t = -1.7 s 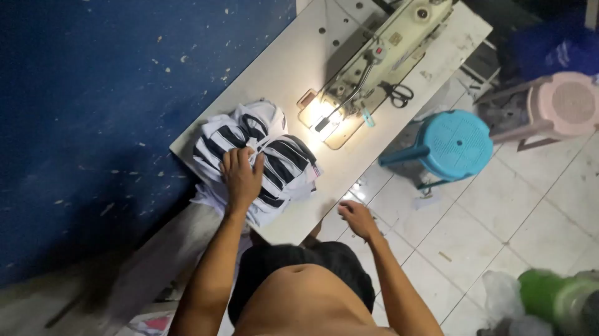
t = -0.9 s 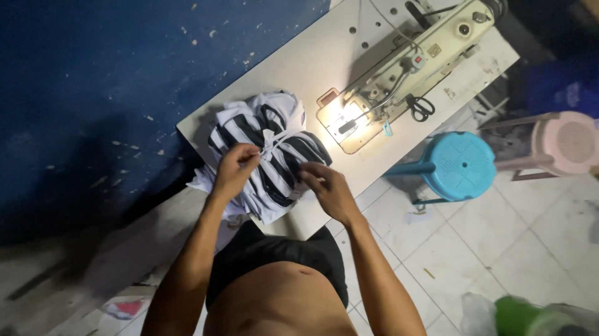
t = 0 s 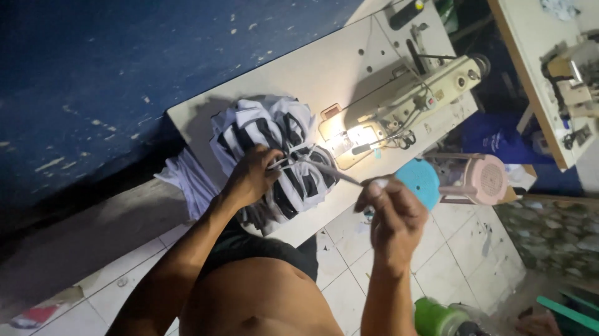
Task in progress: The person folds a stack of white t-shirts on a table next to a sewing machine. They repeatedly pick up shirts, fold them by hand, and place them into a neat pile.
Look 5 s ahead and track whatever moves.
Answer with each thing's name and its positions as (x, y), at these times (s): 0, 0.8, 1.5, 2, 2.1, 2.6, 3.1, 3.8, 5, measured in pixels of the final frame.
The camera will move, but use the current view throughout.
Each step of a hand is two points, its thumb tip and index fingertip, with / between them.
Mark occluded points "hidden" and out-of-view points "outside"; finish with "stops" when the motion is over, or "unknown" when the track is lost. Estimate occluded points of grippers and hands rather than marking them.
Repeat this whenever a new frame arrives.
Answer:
stack of white and black-striped shirt pieces: (271, 161) (271, 161) (269, 155) (267, 147) (267, 134) (273, 119) (280, 118) (287, 129) (301, 144)
white fabric tie strip: (314, 163) (286, 159) (322, 206) (310, 204) (310, 213) (293, 220) (323, 230) (347, 265) (298, 242)
white fabric tie strip: hidden hidden hidden hidden hidden hidden hidden (305, 125) (304, 156)
left hand: (277, 174)/(281, 157) (164, 204)/(160, 208) (270, 212)/(244, 181) (239, 158)/(234, 163) (233, 145)/(230, 151) (236, 129)/(242, 134) (231, 134)/(241, 133) (283, 174)/(307, 160) (301, 147)/(297, 144)
right hand: (372, 187)/(366, 189) (408, 229)/(402, 230) (328, 197)/(335, 186) (314, 200)/(311, 213) (314, 224)/(311, 240) (295, 265)/(292, 279) (346, 292)/(334, 298) outside (317, 206)/(317, 196)

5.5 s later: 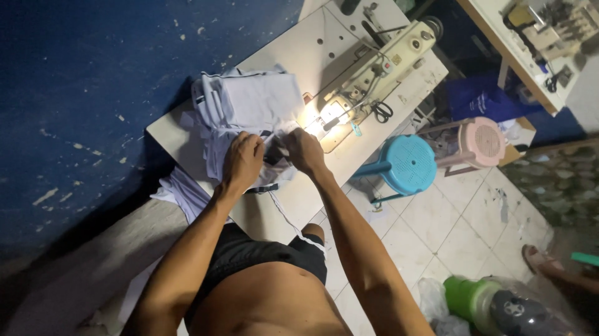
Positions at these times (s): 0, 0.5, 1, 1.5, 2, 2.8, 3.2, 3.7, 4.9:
white fabric tie strip: (271, 140) (283, 154) (282, 162) (280, 157) (282, 167) (288, 165) (307, 161) (332, 145) (300, 142)
left hand: (262, 146)/(261, 146) (274, 157)/(276, 155) (277, 168)/(273, 168) (273, 167)/(271, 168) (278, 176)/(275, 182) (281, 154)/(277, 157) (285, 153)/(283, 158) (303, 154)/(306, 146) (274, 137)/(280, 137)
right hand: (286, 142)/(286, 141) (291, 155)/(289, 164) (286, 168)/(291, 169) (287, 153)/(291, 155) (291, 153)/(285, 171) (293, 173)/(298, 181) (334, 173)/(333, 178) (377, 161)/(377, 159) (327, 138)/(317, 146)

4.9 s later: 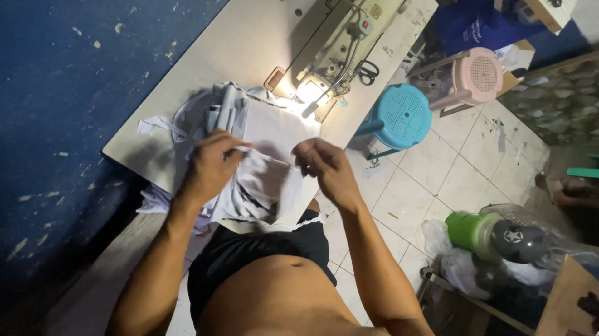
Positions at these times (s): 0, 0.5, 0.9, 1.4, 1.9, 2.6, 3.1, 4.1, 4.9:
stack of white and black-striped shirt pieces: (255, 151) (255, 151) (255, 151) (258, 154) (254, 152) (249, 149) (217, 100) (259, 10) (253, 40)
white fabric tie strip: (273, 159) (343, 152) (164, 123) (305, 162) stops
folded white shirt piece with magenta stripe: hidden hidden hidden hidden hidden hidden (221, 92) (266, 26) (251, 83)
left hand: (243, 152)/(250, 151) (124, 56)/(136, 72) (174, 126)/(157, 122) (228, 156)/(196, 139) (232, 157)/(201, 139) (209, 180)/(171, 157) (218, 117)/(189, 140) (293, 21)/outside (263, 108)/(265, 107)
right hand: (304, 146)/(294, 155) (394, 125)/(386, 123) (335, 180)/(348, 175) (304, 157)/(306, 158) (286, 164)/(297, 154) (264, 159)/(280, 145) (245, 96)/(252, 101) (319, 153)/(322, 150) (290, 144)/(320, 95)

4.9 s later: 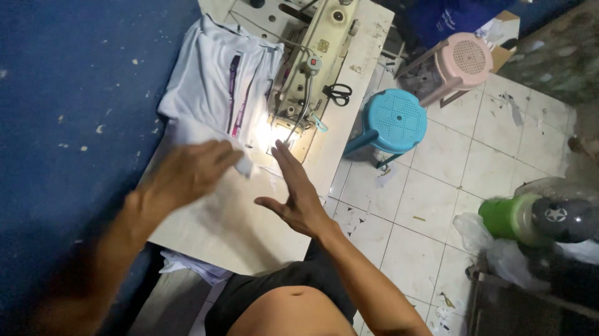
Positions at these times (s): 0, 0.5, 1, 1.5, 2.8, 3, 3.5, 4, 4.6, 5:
folded white shirt piece with magenta stripe: (211, 149) (230, 215) (247, 218) (252, 218) (251, 216) (224, 231) (233, 228) (266, 213) stops
white shirt piece with purple stripe and checkered trim: (220, 79) (220, 79) (220, 79) (220, 79) (220, 79) (220, 79) (220, 79) (220, 79) (208, 80) (200, 83)
left hand: (226, 169)/(228, 166) (187, 217)/(204, 206) (226, 266)/(220, 248) (245, 241)/(233, 221) (238, 243)/(234, 225) (156, 269)/(156, 273) (241, 254)/(233, 264) (245, 238)/(237, 218) (199, 111)/(193, 121) (184, 106)/(182, 110)
right hand: (253, 196)/(271, 145) (274, 218)/(265, 215) (275, 261)/(268, 242) (296, 250)/(276, 227) (281, 249)/(278, 229) (289, 251)/(287, 228) (290, 251)/(287, 228) (298, 253)/(300, 236) (309, 251)/(312, 241) (298, 244)/(296, 236)

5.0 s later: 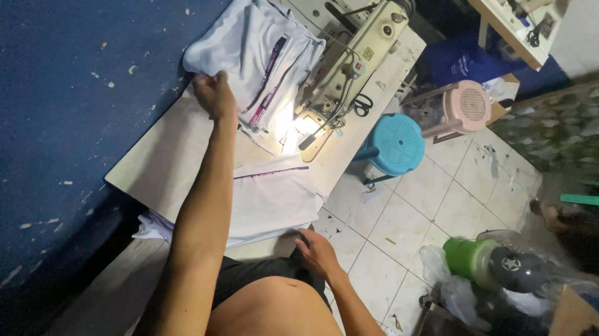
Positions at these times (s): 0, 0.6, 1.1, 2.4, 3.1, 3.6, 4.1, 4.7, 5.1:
white shirt piece with purple stripe and checkered trim: (243, 56) (246, 169) (241, 209) (234, 211) (246, 201) (237, 223) (230, 223) (215, 198) (231, 207)
left hand: (221, 75)/(217, 78) (248, 194)/(237, 197) (237, 169)/(222, 165) (227, 180)/(211, 171) (226, 206)/(216, 203) (224, 224)/(218, 218) (217, 201)/(208, 201) (159, 181)/(152, 187) (180, 237)/(164, 228)
right hand: (298, 240)/(296, 232) (272, 181)/(266, 191) (260, 224)/(269, 230) (277, 183)/(284, 161) (277, 246)/(257, 216) (234, 231)/(244, 217) (230, 225)/(236, 214) (359, 202)/(361, 212) (316, 221)/(318, 224)

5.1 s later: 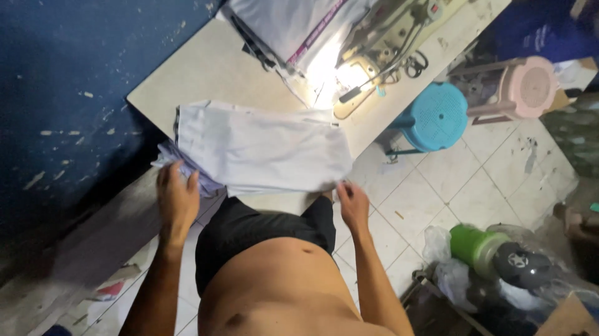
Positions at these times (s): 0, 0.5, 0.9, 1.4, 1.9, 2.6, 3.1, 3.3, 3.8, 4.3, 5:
white shirt piece with purple stripe and checkered trim: (264, 149) (258, 154) (265, 155) (268, 158) (267, 155) (236, 149) (263, 137) (279, 130) (340, 176) (370, 187) (282, 165)
left hand: (197, 173)/(181, 162) (257, 135)/(253, 135) (235, 178)/(237, 180) (238, 137)/(243, 133) (226, 164)/(225, 148) (189, 186)/(180, 171) (219, 162)/(225, 136) (222, 132)/(234, 106) (312, 204)/(316, 196) (364, 185)/(354, 185) (263, 117)/(256, 116)
right hand: (338, 183)/(339, 186) (317, 155)/(317, 155) (316, 195)/(314, 191) (345, 154)/(349, 152) (339, 179)/(334, 186) (286, 169)/(295, 174) (292, 148)/(294, 130) (342, 98)/(336, 112) (354, 185)/(354, 185) (368, 216)/(387, 230) (296, 215)/(297, 198)

